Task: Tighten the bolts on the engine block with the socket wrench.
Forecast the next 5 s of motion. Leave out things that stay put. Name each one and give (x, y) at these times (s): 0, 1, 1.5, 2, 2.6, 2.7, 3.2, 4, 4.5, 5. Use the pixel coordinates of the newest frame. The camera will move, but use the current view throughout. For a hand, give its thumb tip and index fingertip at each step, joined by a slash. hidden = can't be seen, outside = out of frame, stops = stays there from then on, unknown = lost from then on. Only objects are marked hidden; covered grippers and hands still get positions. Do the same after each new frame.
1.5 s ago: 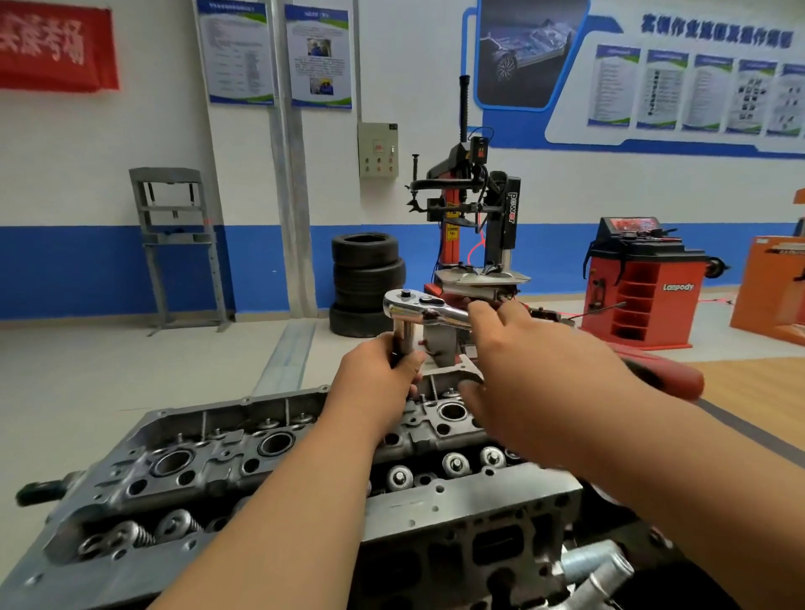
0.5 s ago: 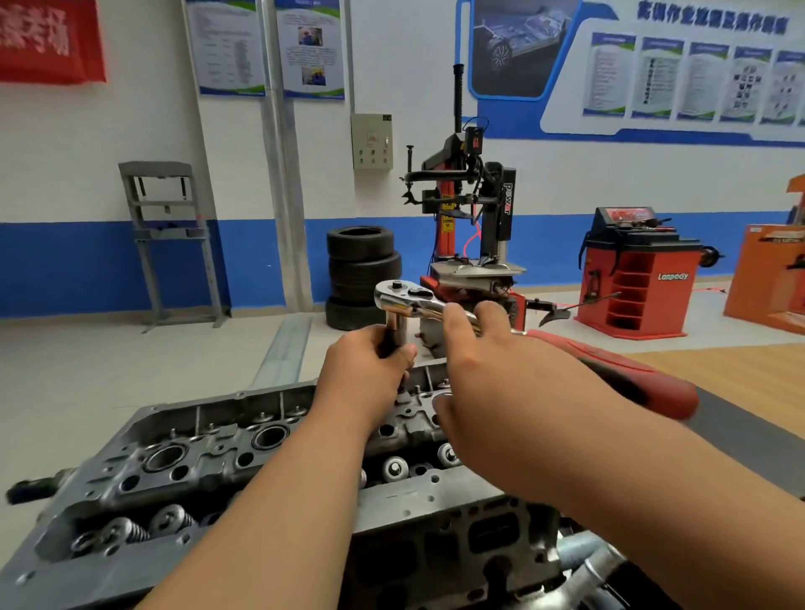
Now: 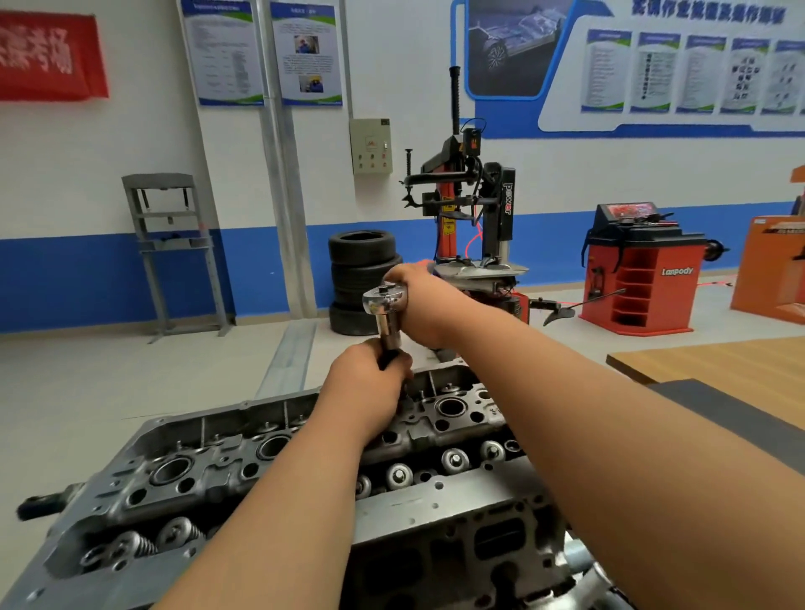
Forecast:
red-handled ratchet socket wrench: (390, 299) (404, 297) (432, 300) (425, 297) (397, 296) (380, 298) (429, 311) (437, 303) (395, 296) (443, 305)
left hand: (404, 352)/(412, 367) (407, 344)/(413, 360) (414, 343)/(414, 356) (409, 345)/(413, 360) (411, 342)/(400, 354) (405, 345)/(396, 349) (411, 345)/(413, 342) (407, 352)/(416, 364) (408, 351)/(410, 353) (410, 352)/(415, 363)
right hand: (400, 317)/(386, 283) (421, 321)/(409, 284) (458, 325)/(449, 291) (446, 321)/(444, 286) (404, 306)/(390, 294) (380, 320)/(357, 300) (432, 384)/(431, 310) (467, 338)/(457, 293) (401, 309)/(389, 280) (464, 331)/(469, 307)

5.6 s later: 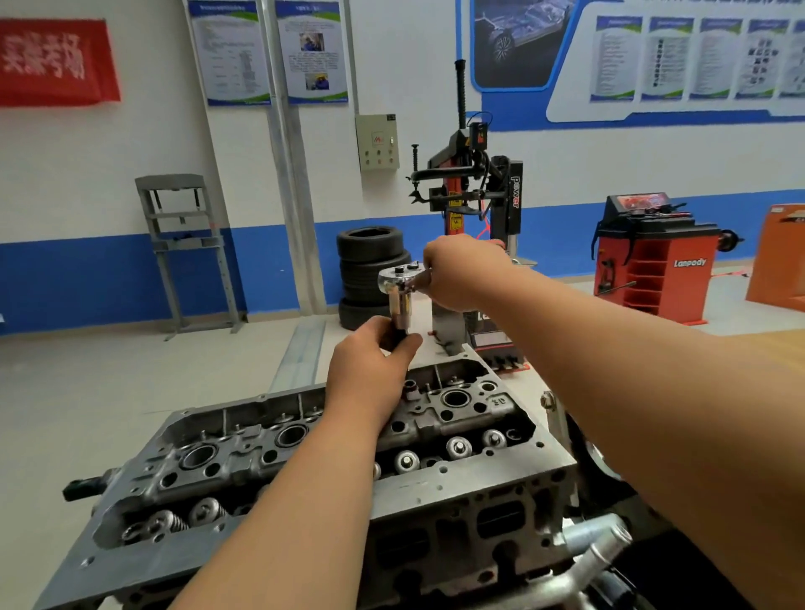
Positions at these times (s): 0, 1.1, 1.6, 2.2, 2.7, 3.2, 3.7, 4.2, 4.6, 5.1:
red-handled ratchet socket wrench: (413, 277) (510, 300) (493, 302) (476, 301) (492, 311) (492, 302) (503, 305) (481, 302) (512, 307) (510, 305)
left hand: (418, 329)/(411, 332) (438, 348)/(426, 336) (489, 331)/(490, 329) (486, 334)/(486, 327) (490, 342)/(497, 339) (491, 343)/(496, 334) (497, 342)/(498, 339) (492, 328)/(496, 333) (496, 333)/(496, 324) (491, 333)/(496, 334)
right hand: (415, 274)/(438, 276) (537, 314)/(527, 300) (544, 323)/(541, 322) (480, 323)/(464, 285) (490, 350)/(501, 284) (460, 327)/(487, 284) (486, 301)/(504, 295) (474, 254)/(464, 288) (500, 328)/(515, 272) (528, 319)/(519, 283)

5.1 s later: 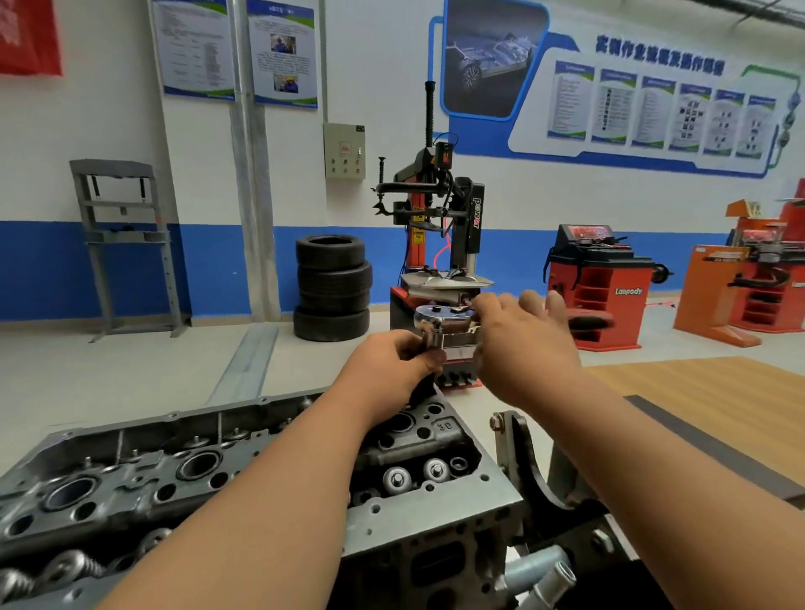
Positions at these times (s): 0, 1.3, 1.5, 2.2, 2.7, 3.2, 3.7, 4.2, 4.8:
red-handled ratchet socket wrench: (463, 322) (454, 318) (424, 315) (459, 318) (472, 327) (433, 314) (468, 337) (436, 314) (466, 325)
left hand: (442, 350)/(446, 352) (450, 357)/(462, 364) (446, 355)/(444, 363) (452, 351)/(459, 358) (448, 349)/(453, 352) (452, 347)/(458, 350) (441, 332)/(450, 340) (447, 348)/(456, 359) (450, 347)/(462, 350)
right hand: (481, 337)/(473, 299) (460, 319)/(454, 306) (410, 324)/(402, 298) (460, 330)/(467, 306) (498, 355)/(497, 314) (442, 321)/(432, 310) (473, 390)/(486, 326) (448, 322)/(445, 315) (489, 346)/(484, 330)

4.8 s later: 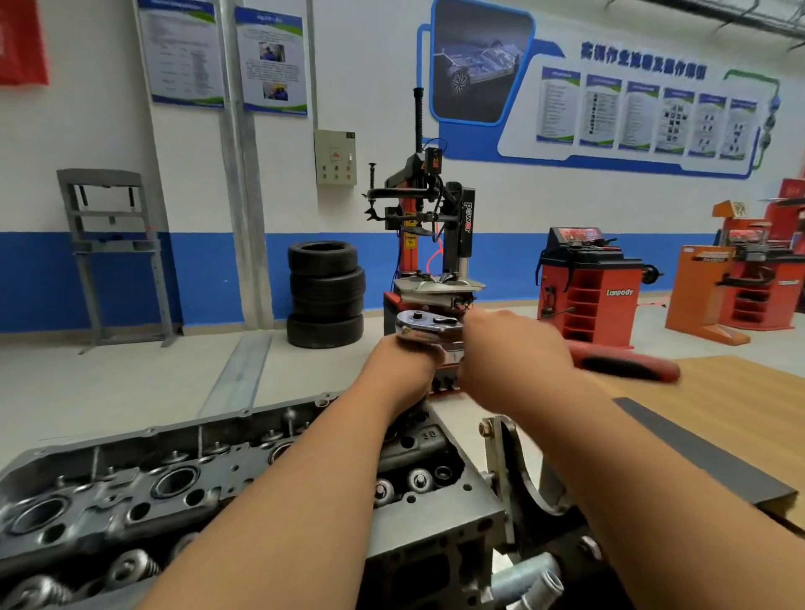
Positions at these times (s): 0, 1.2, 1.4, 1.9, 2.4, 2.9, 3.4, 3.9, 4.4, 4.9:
red-handled ratchet socket wrench: (450, 331) (429, 318) (452, 325) (435, 320) (453, 326) (423, 317) (471, 331) (418, 318) (458, 340) (422, 317)
left hand: (436, 353)/(448, 356) (433, 348)/(437, 358) (426, 350)/(440, 356) (442, 347)/(445, 352) (432, 344)/(438, 343) (437, 349)/(440, 357) (441, 339)/(441, 348) (445, 343)/(446, 354) (435, 345)/(433, 347) (439, 340)/(437, 351)
right hand: (473, 351)/(468, 335) (425, 321)/(436, 326) (465, 327)/(474, 333) (436, 326)/(445, 333) (467, 343)/(482, 332) (415, 325)/(410, 313) (483, 354)/(497, 331) (420, 317)/(435, 323) (464, 391)/(483, 329) (422, 310)/(433, 318)

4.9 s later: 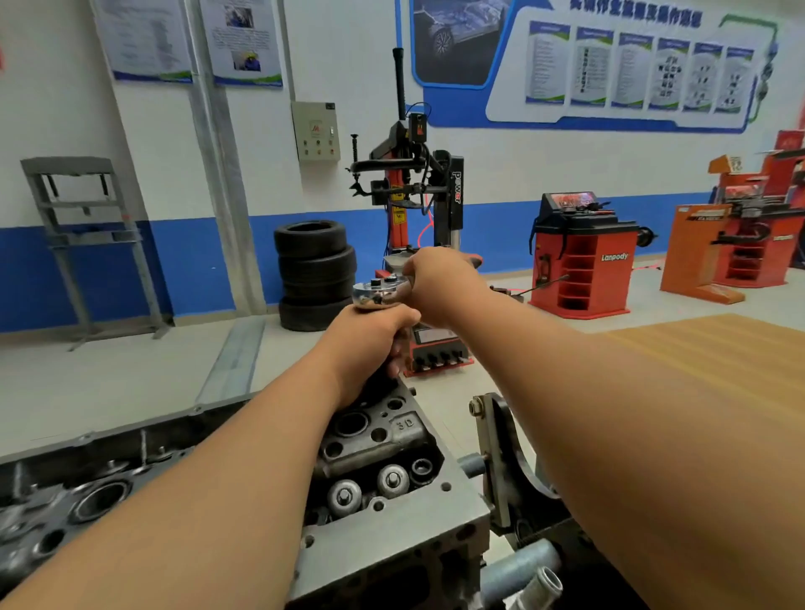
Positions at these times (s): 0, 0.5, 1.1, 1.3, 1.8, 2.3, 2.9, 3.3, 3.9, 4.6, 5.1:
red-handled ratchet socket wrench: (398, 291) (434, 311) (437, 288) (438, 313) (391, 291) (434, 303) (444, 300) (434, 292) (429, 311) (429, 290) (431, 287)
left hand: (416, 314)/(414, 327) (422, 319)/(416, 320) (418, 322)/(420, 333) (417, 323)/(415, 333) (418, 325)/(420, 338) (411, 332)/(408, 340) (412, 333)/(409, 335) (416, 336)/(412, 343) (412, 327)/(409, 336) (412, 327)/(415, 333) (422, 332)/(420, 343)
right hand: (399, 283)/(412, 291) (443, 346)/(461, 313) (445, 311)/(459, 292) (434, 404)/(466, 321) (406, 285)/(418, 291) (454, 358)/(466, 287) (475, 347)/(473, 269) (458, 304)/(452, 290) (440, 395)/(441, 288) (440, 295)/(439, 296) (448, 292)/(448, 297)

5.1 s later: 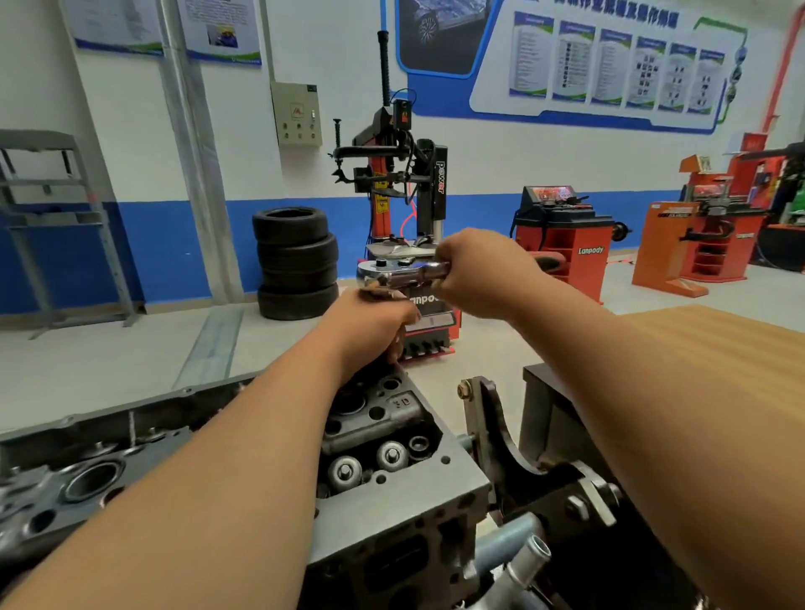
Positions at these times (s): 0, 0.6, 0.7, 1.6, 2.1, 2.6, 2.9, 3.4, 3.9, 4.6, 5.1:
red-handled ratchet socket wrench: (425, 270) (421, 292) (432, 288) (432, 283) (424, 274) (406, 273) (394, 274) (428, 274) (435, 278) (390, 271) (423, 280)
left hand: (416, 315)/(414, 325) (406, 305)/(415, 316) (405, 312)/(412, 319) (400, 314)/(404, 324) (403, 311)/(406, 315) (408, 315)/(408, 322) (395, 316)/(397, 314) (407, 317)/(400, 323) (399, 317)/(403, 314) stops
right hand: (441, 276)/(441, 281) (407, 337)/(438, 276) (435, 319)/(454, 275) (452, 298)/(455, 270) (431, 284)/(427, 263) (416, 279)/(418, 269) (407, 276)/(404, 265) (445, 280)/(440, 271) (446, 310)/(454, 264) (403, 271)/(404, 273) (436, 315)/(448, 259)

